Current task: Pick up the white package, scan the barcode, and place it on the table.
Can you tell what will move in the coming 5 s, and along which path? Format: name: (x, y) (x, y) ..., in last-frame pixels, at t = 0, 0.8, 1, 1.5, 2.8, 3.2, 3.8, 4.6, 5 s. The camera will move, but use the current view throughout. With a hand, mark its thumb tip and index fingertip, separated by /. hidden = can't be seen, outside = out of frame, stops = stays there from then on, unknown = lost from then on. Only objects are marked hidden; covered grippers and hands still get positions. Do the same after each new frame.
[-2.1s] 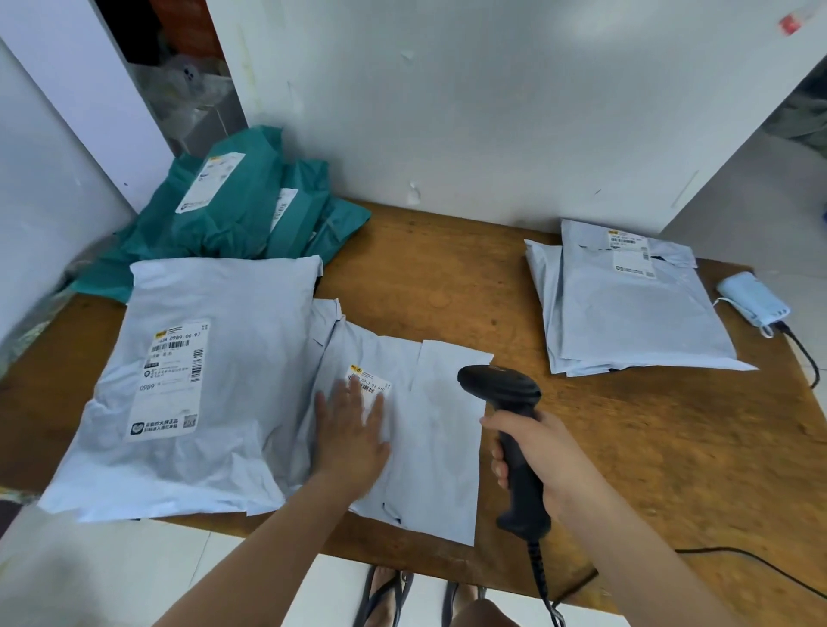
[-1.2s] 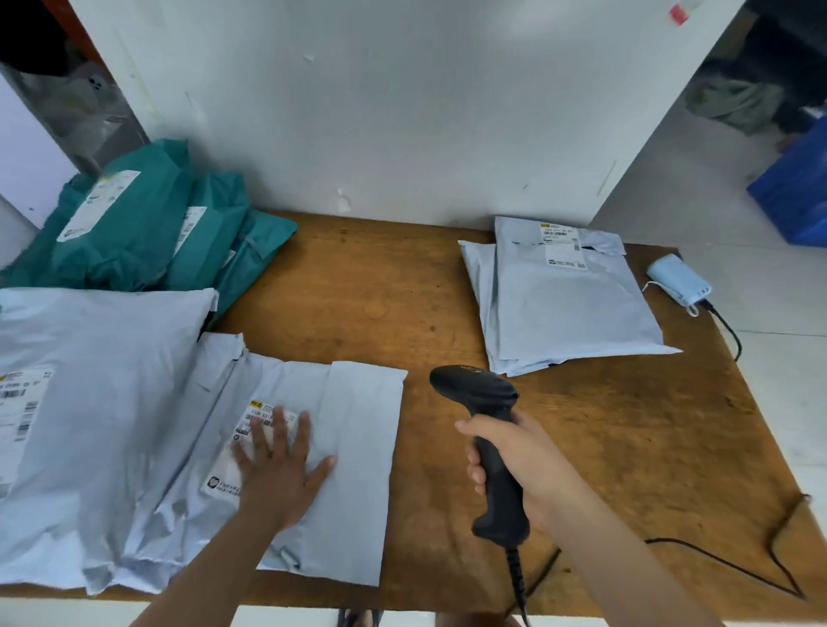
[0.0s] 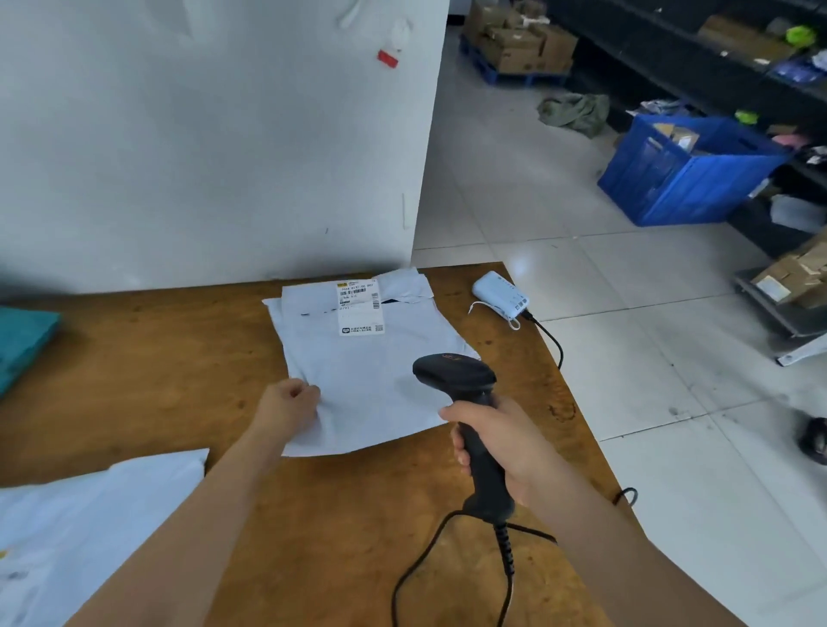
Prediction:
black handheld barcode scanner: (474, 429) outside outside outside (244, 623) outside (373, 521) (406, 462) (276, 600)
white mailer package with torn flap: (372, 365) (229, 616) (236, 614) (246, 597) (163, 592) (10, 618) stops
white mailer package with black edge: (273, 310) (273, 310) (273, 310) (273, 310) (273, 310) (273, 310) (273, 310) (314, 406) (247, 512)
left hand: (309, 404)/(302, 415) outside outside outside outside outside (281, 423)/(274, 426) (222, 445)/(214, 436) (97, 585)/(85, 583)
right hand: (434, 414)/(444, 417) (217, 616)/(223, 622) (200, 611)/(205, 619) (206, 619)/(210, 626) (210, 603)/outside (172, 619)/outside (346, 496)/(356, 511) (370, 449)/(380, 453) (233, 590)/(245, 588)

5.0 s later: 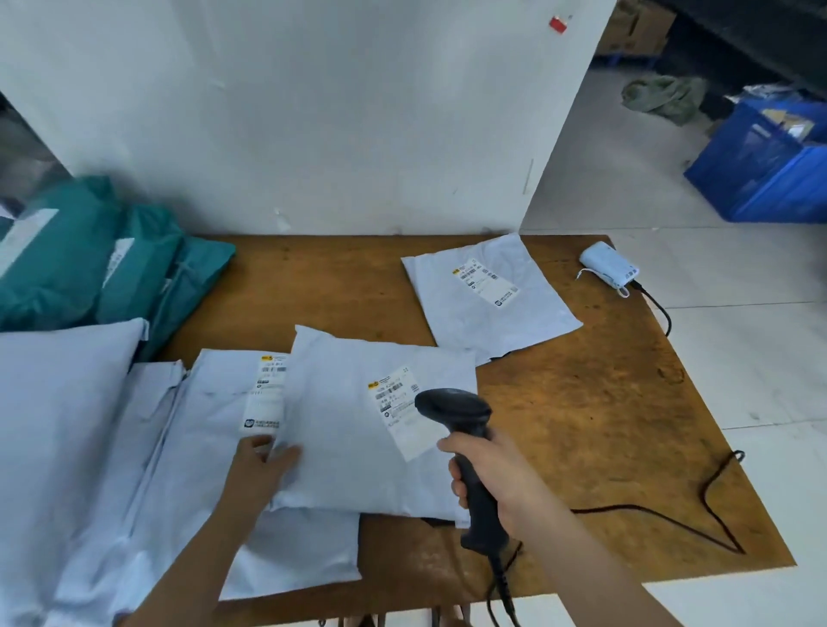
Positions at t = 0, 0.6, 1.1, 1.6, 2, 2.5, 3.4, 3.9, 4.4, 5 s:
black handheld barcode scanner: (470, 460) (414, 458) (425, 453) (412, 461) (452, 434) (637, 306) (481, 410) (333, 489) (319, 496) (314, 490)
white mailer package with black edge: (377, 427) (382, 420) (388, 417) (298, 458) (279, 460) (218, 443) stops
white square mailer package: (488, 297) (488, 297) (488, 297) (488, 297) (488, 297) (472, 305) (349, 449) (335, 454) stops
left hand: (298, 448)/(287, 446) (310, 447)/(297, 451) (309, 428)/(301, 404) (192, 510)/(154, 468) (318, 435)/(290, 413) (462, 316)/(431, 323) (280, 472)/(265, 457) (254, 485)/(235, 464) (247, 486)/(226, 447) (247, 492)/(229, 455)
right hand: (436, 448)/(443, 449) (415, 451)/(417, 451) (421, 441)/(426, 444) (406, 444)/(418, 464) (437, 421)/(450, 435) (577, 325)/(587, 332) (438, 423)/(453, 428) (342, 466)/(348, 469) (336, 470)/(342, 472) (333, 467)/(339, 469)

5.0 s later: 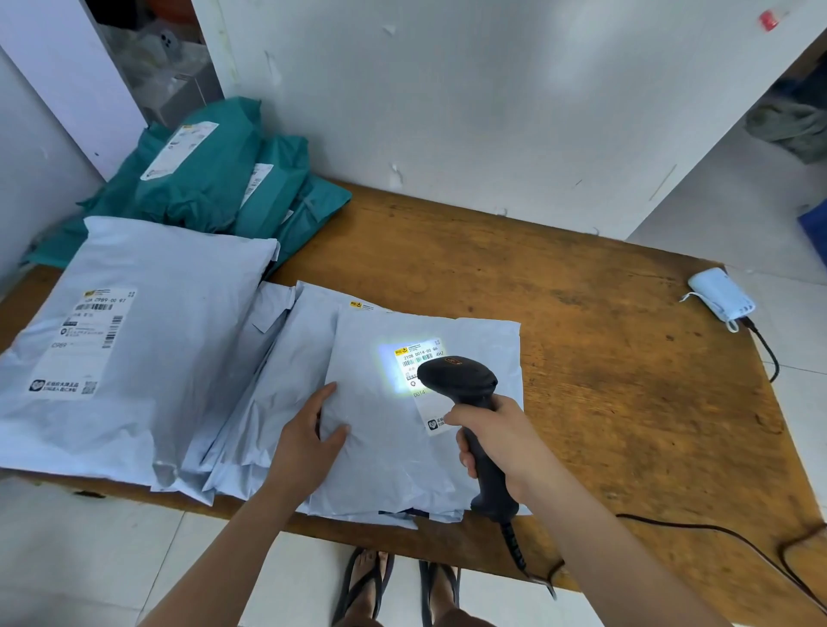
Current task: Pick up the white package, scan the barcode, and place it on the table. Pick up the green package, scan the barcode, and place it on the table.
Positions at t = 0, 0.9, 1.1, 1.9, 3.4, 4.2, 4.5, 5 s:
black handheld barcode scanner: (476, 429) (499, 411) (507, 400) (532, 379) (550, 374) stops
white mailer package with torn flap: (341, 304) (341, 304) (341, 304) (341, 304) hidden (363, 308) (350, 302) (361, 295)
white mailer package with black edge: (295, 368) (295, 368) (295, 368) (295, 368) hidden (333, 302) hidden hidden
white square mailer package: (416, 407) (337, 406) (336, 404) (345, 406) (359, 399) (349, 405) stops
left hand: (346, 420)/(333, 383) (366, 418)/(349, 389) (390, 430)/(365, 413) (323, 404)/(275, 379) (307, 358)/(306, 346) (302, 356)/(266, 356) (315, 372)/(270, 360) (343, 405)/(319, 371)
right hand: (446, 418)/(449, 421) (469, 396)/(479, 401) (481, 383)/(488, 386) (527, 359)/(533, 362) (435, 380)/(409, 379) (402, 410)/(415, 403) (403, 399)/(420, 404) (401, 393)/(441, 381)

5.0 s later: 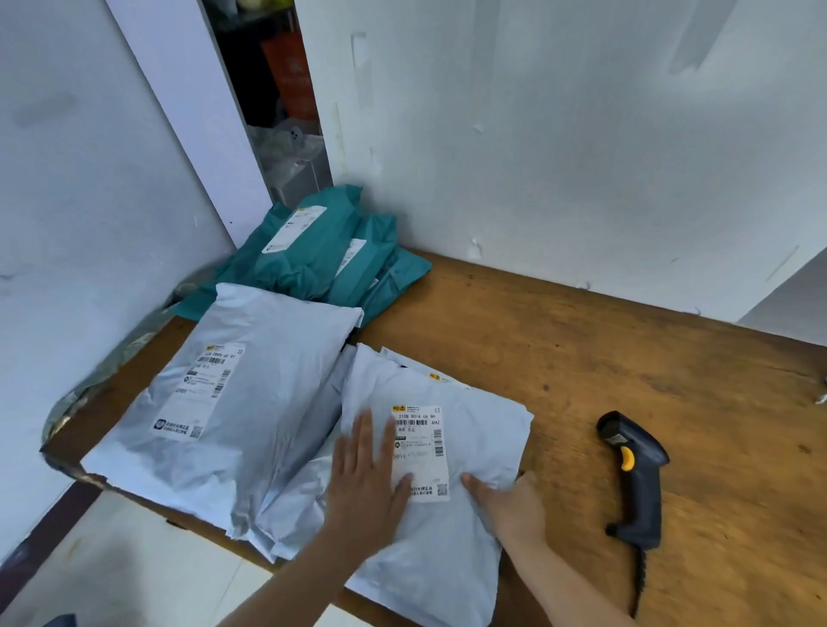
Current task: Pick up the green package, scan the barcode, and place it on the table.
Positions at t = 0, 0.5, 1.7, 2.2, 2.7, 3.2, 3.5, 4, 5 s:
black handheld barcode scanner: (638, 478) (638, 478) (638, 478) (638, 478) (638, 478) (638, 478) (638, 478) (616, 481) (678, 565)
white square mailer package: (413, 481) (410, 479) (393, 453) stops
large green mailer package: (308, 246) (308, 246) (344, 245) (369, 240) (529, 260) (611, 309) (616, 310) (580, 404) (575, 469)
medium green mailer package: (363, 261) (363, 261) (377, 215) (310, 285) (457, 307) (677, 329) (614, 330) stops
small green mailer package: (398, 279) (398, 279) (418, 270) (445, 277) (589, 363) (631, 317) (623, 323) stops
left hand: (406, 479)/(387, 439) (420, 478)/(392, 446) (325, 231)/(332, 245) (358, 227)/(372, 243) (506, 240)/(514, 258) (625, 312)/(601, 321) (624, 320)/(595, 313) (600, 431)/(568, 402) (610, 544)/(565, 475)
right hand: (466, 474)/(510, 466) (462, 483)/(469, 480) (375, 251)/(380, 277) (409, 254)/(380, 261) (564, 287)/(546, 295) (661, 318)/(634, 324) (663, 354)/(645, 362) (608, 476)/(627, 479) (663, 565)/(672, 558)

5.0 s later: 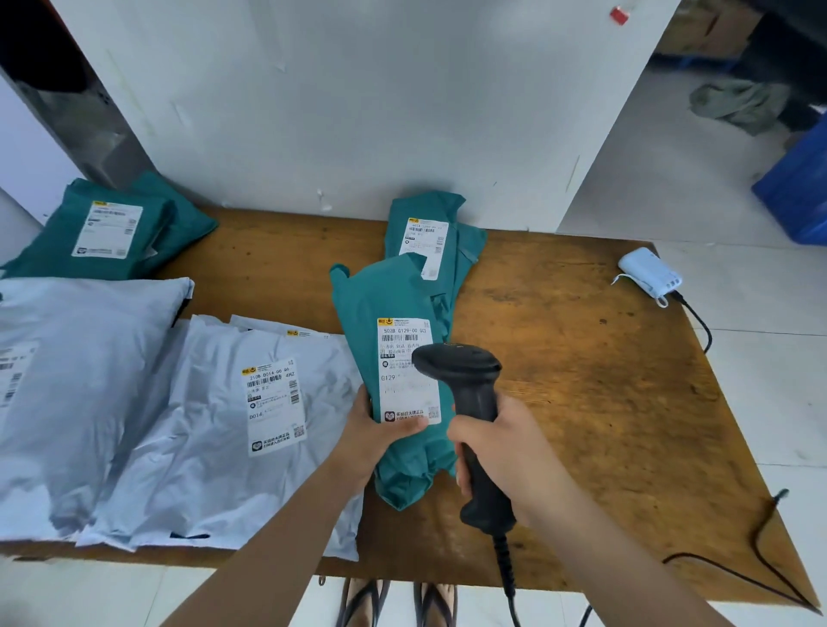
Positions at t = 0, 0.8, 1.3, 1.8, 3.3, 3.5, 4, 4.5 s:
black handheld barcode scanner: (476, 427) (472, 438) (475, 445) (479, 457) (540, 404) (560, 365) (585, 352) (527, 379)
large green mailer package: (403, 378) (406, 389) (406, 398) (404, 408) (379, 553) stops
medium green mailer package: (423, 246) (423, 246) (423, 246) (423, 246) (423, 246) (423, 260) (440, 253) (424, 389)
left hand: (432, 429)/(406, 386) (432, 448)/(405, 398) (430, 453)/(403, 403) (434, 463)/(405, 410) (407, 325)/(371, 302) (414, 280)/(359, 277) (434, 260)/(425, 255) (417, 413)/(410, 397)
right hand: (447, 427)/(453, 420) (443, 441)/(444, 432) (445, 447)/(448, 439) (448, 462)/(452, 450) (507, 409)/(516, 401) (530, 368)/(538, 363) (551, 348)/(560, 348) (494, 386)/(506, 385)

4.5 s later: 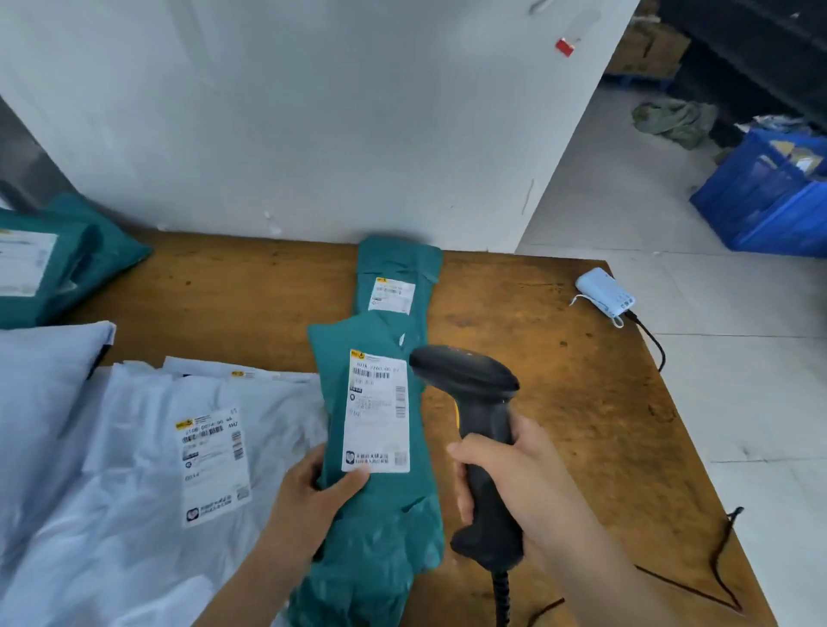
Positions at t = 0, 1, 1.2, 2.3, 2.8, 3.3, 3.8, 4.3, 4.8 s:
black handheld barcode scanner: (483, 446) (448, 545) (448, 542) (559, 543) (515, 524) (543, 442) (535, 402) (512, 396) (474, 513)
medium green mailer package: (377, 446) (360, 477) (364, 475) (396, 467) (377, 473) stops
small green mailer package: (395, 287) (395, 287) (395, 287) (395, 287) (395, 287) (395, 287) (404, 279) (381, 297) (335, 409)
left hand: (370, 472)/(362, 454) (361, 523)/(322, 487) (364, 525)/(326, 486) (372, 480)/(370, 465) (369, 458)/(330, 407) (367, 315)/(346, 318) (381, 288)/(379, 279) (362, 344)/(353, 331) (336, 433)/(302, 451)
right hand: (449, 452)/(461, 453) (411, 561)/(415, 548) (410, 556)/(413, 547) (516, 546)/(527, 545) (479, 531)/(490, 531) (510, 439)/(519, 430) (504, 401)/(511, 399) (465, 415)/(481, 417) (425, 536)/(444, 531)

